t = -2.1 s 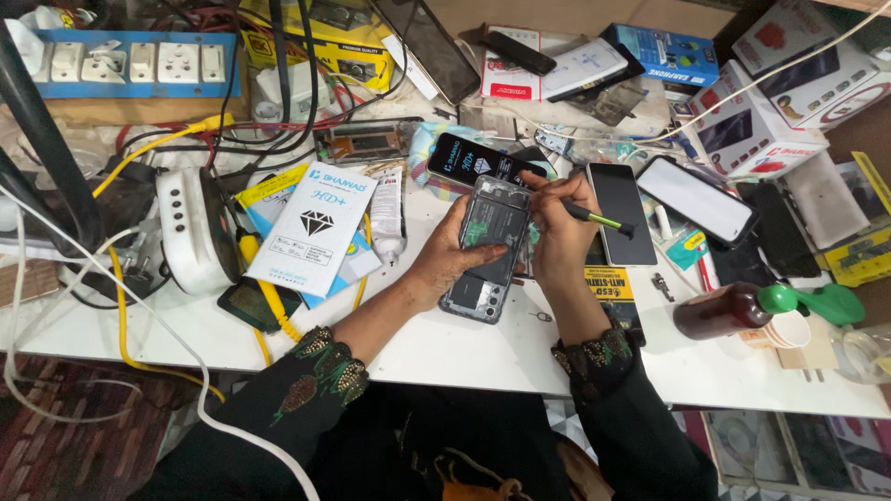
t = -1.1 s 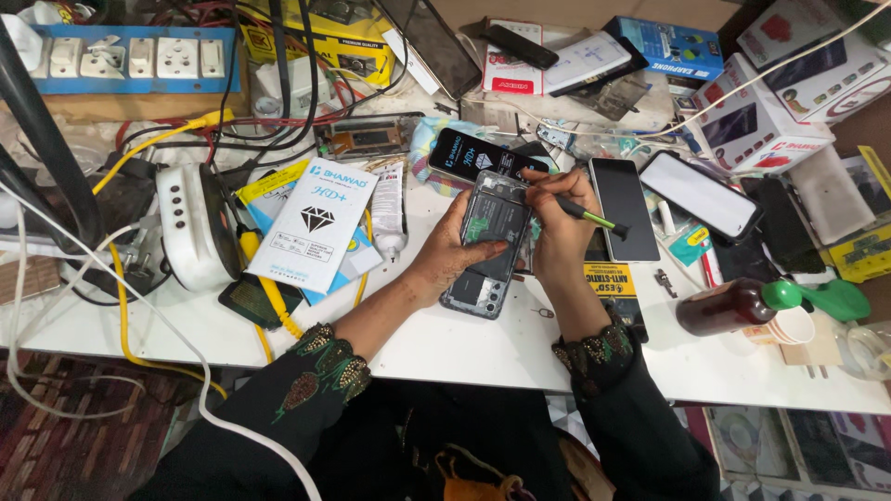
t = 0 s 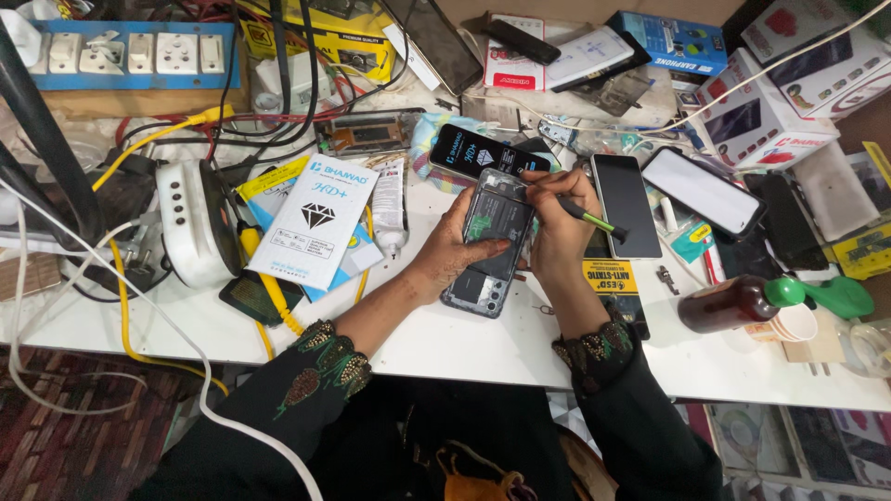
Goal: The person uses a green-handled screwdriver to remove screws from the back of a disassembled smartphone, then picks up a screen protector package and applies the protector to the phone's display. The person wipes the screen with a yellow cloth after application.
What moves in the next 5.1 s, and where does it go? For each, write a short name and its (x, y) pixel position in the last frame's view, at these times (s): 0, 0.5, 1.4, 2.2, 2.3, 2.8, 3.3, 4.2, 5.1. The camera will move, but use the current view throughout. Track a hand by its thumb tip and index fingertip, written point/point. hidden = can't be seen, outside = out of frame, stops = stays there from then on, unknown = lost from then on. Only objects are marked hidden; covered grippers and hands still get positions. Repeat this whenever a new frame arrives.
disassembled smartphone: (489, 244) (489, 243) (479, 235) (493, 264) stops
green-handled screwdriver: (586, 216) (590, 214) (622, 194) (577, 159) (574, 159) (567, 163) (556, 166) stops
left hand: (509, 246)/(498, 186) (506, 246)/(494, 186) (496, 235)/(481, 182) (511, 267)/(512, 214) (510, 268)/(513, 212) (512, 268)/(517, 214) (511, 267)/(513, 210) stops
right hand: (536, 190)/(547, 193) (543, 188)/(553, 192) (609, 161)/(599, 162) (553, 171)/(635, 134) (551, 171)/(630, 133) (545, 178)/(615, 136) (537, 177)/(596, 138) (534, 180)/(585, 147) (540, 184)/(586, 151)

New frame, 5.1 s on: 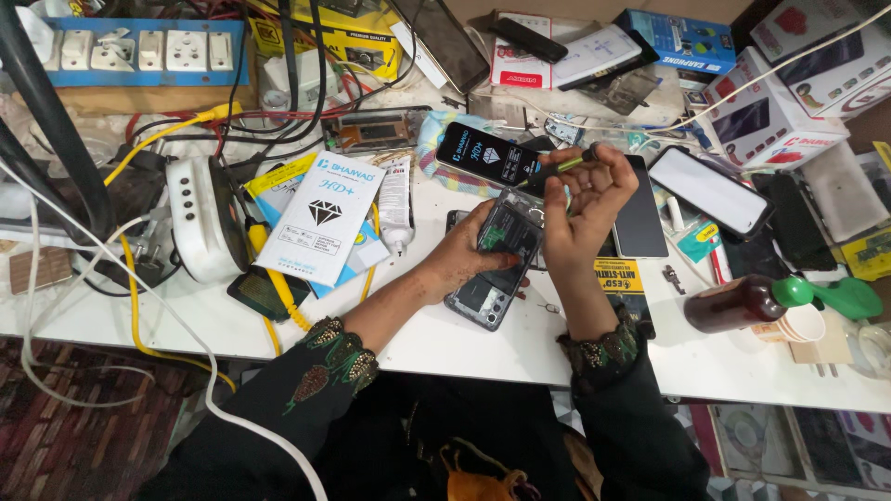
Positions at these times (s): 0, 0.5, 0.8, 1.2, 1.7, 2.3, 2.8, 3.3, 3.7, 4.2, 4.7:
disassembled smartphone: (496, 259) (496, 259) (497, 259) (497, 259) (498, 258) (496, 256) (484, 228) (497, 166) (486, 129) (489, 215) (485, 219)
green-handled screwdriver: (560, 167) (561, 168) (559, 168) (561, 167) (567, 163) (566, 162) (599, 159) (567, 203) (583, 191) (582, 163) (527, 177)
left hand: (518, 261)/(517, 203) (517, 262)/(517, 205) (517, 262)/(517, 204) (517, 262)/(518, 206) (520, 261)/(520, 204) (518, 259)/(517, 202) (497, 237)/(487, 169) (496, 192)/(543, 149) (487, 170)/(470, 114) (504, 217)/(492, 170) (507, 216)/(497, 177)
right hand: (550, 183)/(597, 150) (547, 176)/(601, 149) (546, 180)/(600, 152) (539, 182)/(599, 154) (553, 173)/(609, 146) (548, 175)/(607, 146) (596, 170)/(663, 145) (571, 179)/(555, 177) (583, 167)/(561, 165) (566, 173)/(568, 148) (525, 191)/(530, 174)

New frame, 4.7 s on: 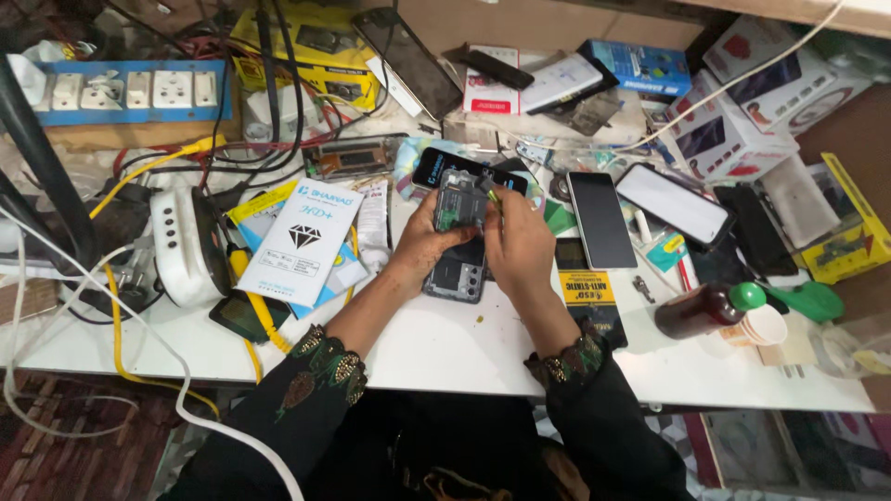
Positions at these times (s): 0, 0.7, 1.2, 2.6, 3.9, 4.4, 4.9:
disassembled smartphone: (457, 235) (457, 236) (463, 246) (473, 259) stops
green-handled screwdriver: (491, 195) (494, 197) (546, 180) (528, 170) stops
left hand: (477, 232)/(466, 196) (472, 232)/(459, 189) (479, 244)/(468, 195) (493, 262)/(490, 205) stops
right hand: (490, 208)/(494, 192) (493, 208)/(496, 194) (544, 196)/(552, 155) (514, 184)/(564, 153) (505, 181)/(558, 160) (511, 183)/(561, 162) (515, 185)/(566, 161)

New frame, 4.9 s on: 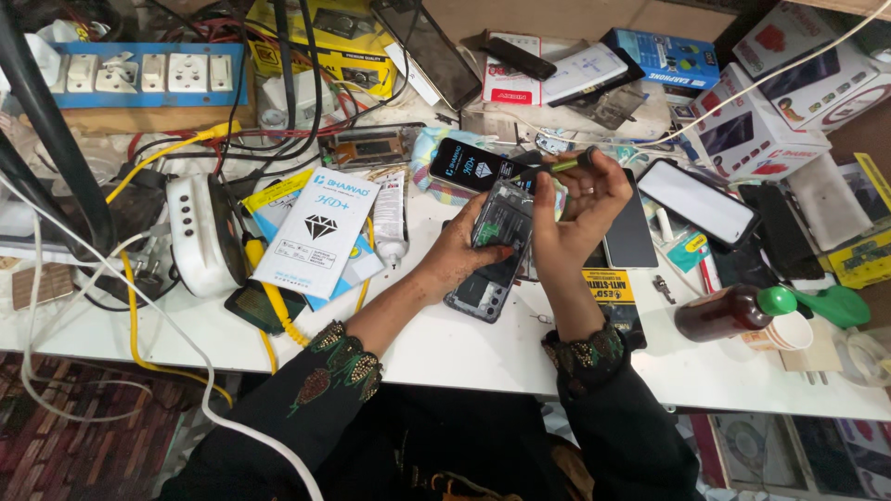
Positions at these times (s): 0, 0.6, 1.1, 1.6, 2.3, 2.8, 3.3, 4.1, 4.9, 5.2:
disassembled smartphone: (493, 250) (493, 250) (491, 250) (492, 250) (490, 251) (483, 219) (469, 180) (466, 182) (460, 191) (465, 186)
green-handled screwdriver: (554, 167) (557, 167) (553, 170) (555, 169) (559, 171) (583, 181) (555, 216) (540, 218) (514, 203) (526, 197)
left hand: (512, 253)/(506, 195) (511, 252)/(507, 195) (511, 251)/(503, 192) (512, 253)/(505, 195) (510, 253)/(498, 193) (499, 216)/(482, 161) (480, 204)/(515, 168) (470, 203)/(502, 164) (460, 186)/(452, 156) (473, 209)/(450, 147)
right hand: (541, 179)/(597, 154) (543, 179)/(601, 161) (538, 178)/(594, 161) (537, 177)/(598, 160) (545, 180)/(599, 165) (586, 179)/(606, 159) (557, 183)/(532, 183) (540, 170)/(525, 189) (485, 211)/(490, 214) (496, 202)/(494, 202)

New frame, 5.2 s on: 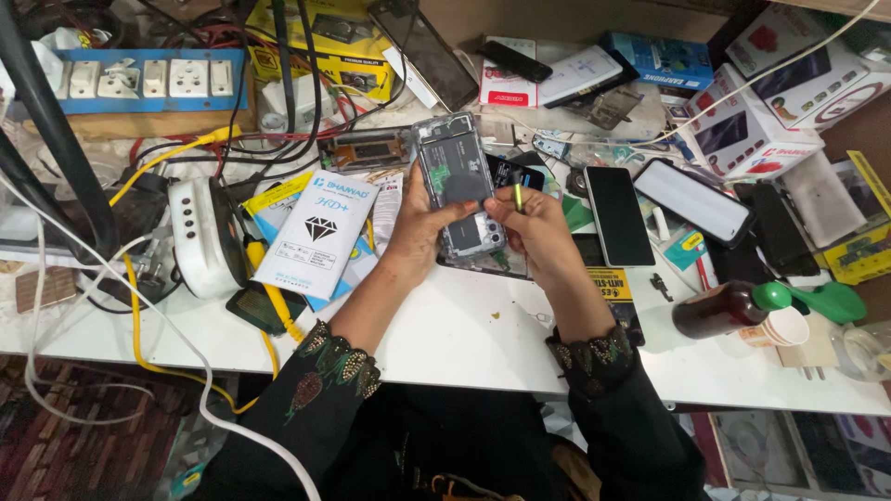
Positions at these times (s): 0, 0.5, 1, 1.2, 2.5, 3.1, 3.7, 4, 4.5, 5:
disassembled smartphone: (458, 188) (463, 199) (484, 241) (484, 251) (485, 265) stops
green-handled screwdriver: (518, 198) (529, 196) (579, 183) (583, 173) (560, 173) (546, 176) (541, 176) (537, 174) (543, 177) (541, 182)
left hand: (466, 211)/(443, 150) (471, 206)/(454, 161) (491, 237)/(488, 204) (496, 241)/(490, 210) (504, 258)/(506, 218) stops
right hand: (489, 203)/(487, 204) (507, 188)/(508, 208) (583, 175)/(593, 148) (573, 173)/(640, 149) (536, 192)/(610, 160) (525, 194)/(584, 160) (523, 196)/(578, 163) (523, 193)/(572, 154) (524, 186)/(575, 161) (527, 187)/(566, 168)

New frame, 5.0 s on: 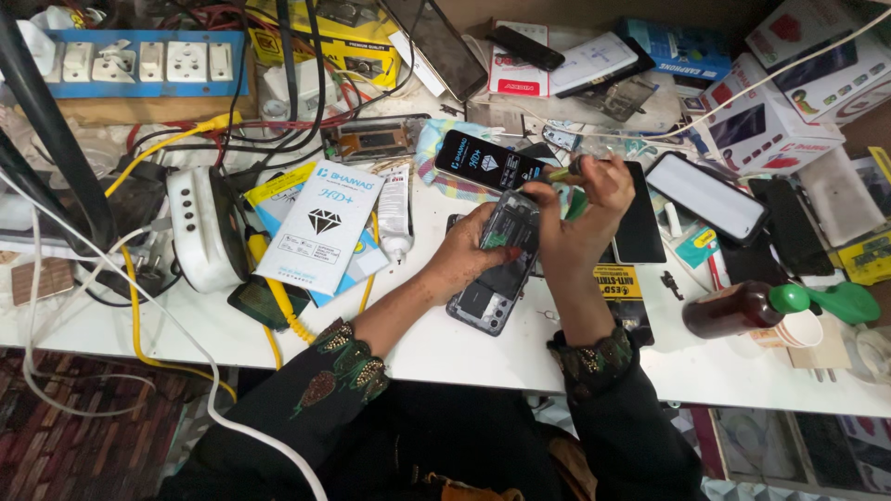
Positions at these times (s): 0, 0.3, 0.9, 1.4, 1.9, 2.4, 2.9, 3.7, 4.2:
disassembled smartphone: (497, 263) (496, 263) (496, 262) (495, 261) (497, 261) (496, 259) (491, 241) stops
green-handled screwdriver: (560, 175) (558, 177) (551, 172) (546, 171) (549, 176) (552, 170) (630, 166) (585, 162) (575, 163)
left hand: (517, 254)/(517, 215) (517, 255)/(515, 215) (516, 252)/(517, 211) (516, 252)/(517, 212) (519, 252)/(518, 211) (514, 249)/(516, 211) (505, 228)/(496, 189) stops
right hand: (544, 180)/(588, 162) (533, 183)/(584, 167) (547, 190)/(580, 171) (542, 183)/(566, 162) (545, 186)/(573, 164) (539, 182)/(581, 160) (617, 163)/(694, 161) (560, 175)/(638, 145) (552, 177)/(620, 147)

